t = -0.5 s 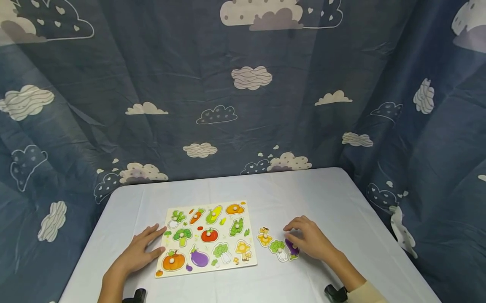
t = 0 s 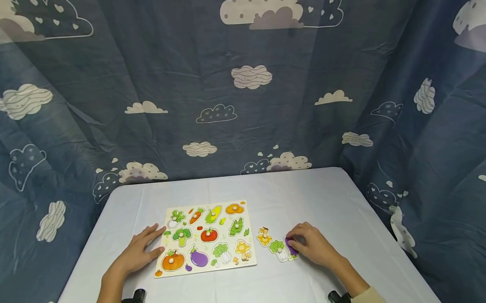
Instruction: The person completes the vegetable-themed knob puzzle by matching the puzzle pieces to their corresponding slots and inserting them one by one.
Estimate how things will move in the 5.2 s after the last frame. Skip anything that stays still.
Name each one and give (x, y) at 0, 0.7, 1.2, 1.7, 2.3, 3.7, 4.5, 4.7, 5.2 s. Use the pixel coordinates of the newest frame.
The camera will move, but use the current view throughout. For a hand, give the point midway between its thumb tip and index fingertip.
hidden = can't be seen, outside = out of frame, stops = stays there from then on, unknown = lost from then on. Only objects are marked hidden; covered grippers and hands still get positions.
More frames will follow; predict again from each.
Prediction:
purple eggplant puzzle piece: (292, 247) (291, 246) (293, 244) (294, 234) (263, 232) (200, 254) stops
right hand: (293, 239) (298, 247) (302, 244) (301, 235) (269, 232) (209, 253) (204, 255) stops

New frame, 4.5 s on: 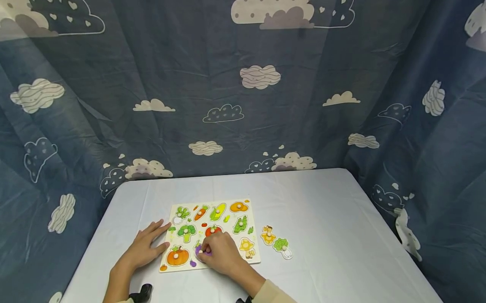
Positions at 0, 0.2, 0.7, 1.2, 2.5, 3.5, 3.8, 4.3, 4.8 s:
green and white cabbage puzzle piece: (283, 247) (283, 247) (283, 247) (283, 247) hidden (283, 248) (283, 248) (284, 242) (271, 236)
right hand: (208, 252) (207, 253) (208, 252) (209, 252) (271, 234) (287, 246) (289, 249) (291, 243) (278, 237)

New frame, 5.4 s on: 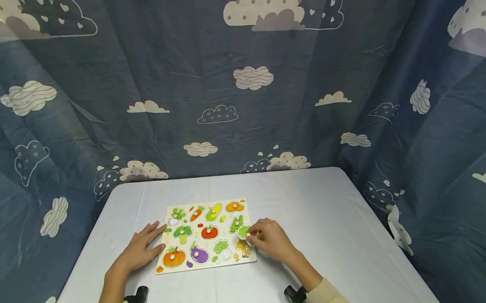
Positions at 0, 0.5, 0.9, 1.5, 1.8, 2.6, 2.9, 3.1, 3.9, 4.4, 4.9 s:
green and white cabbage puzzle piece: (247, 235) (234, 237) (226, 242) (221, 247) stops
right hand: (254, 235) (241, 237) (233, 241) (229, 246) (229, 247) (229, 248) (235, 240) (247, 230) (267, 228) (270, 233) (272, 233)

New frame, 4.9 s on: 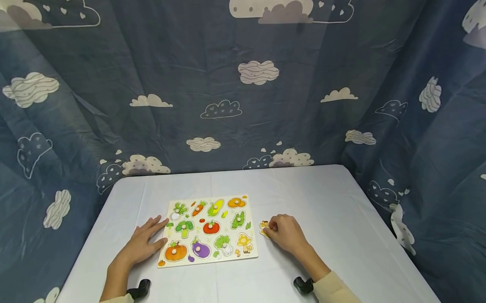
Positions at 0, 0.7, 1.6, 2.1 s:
yellow mushroom puzzle piece: (266, 228) (267, 227) (246, 237) (244, 242)
right hand: (274, 230) (276, 223) (251, 234) (248, 239)

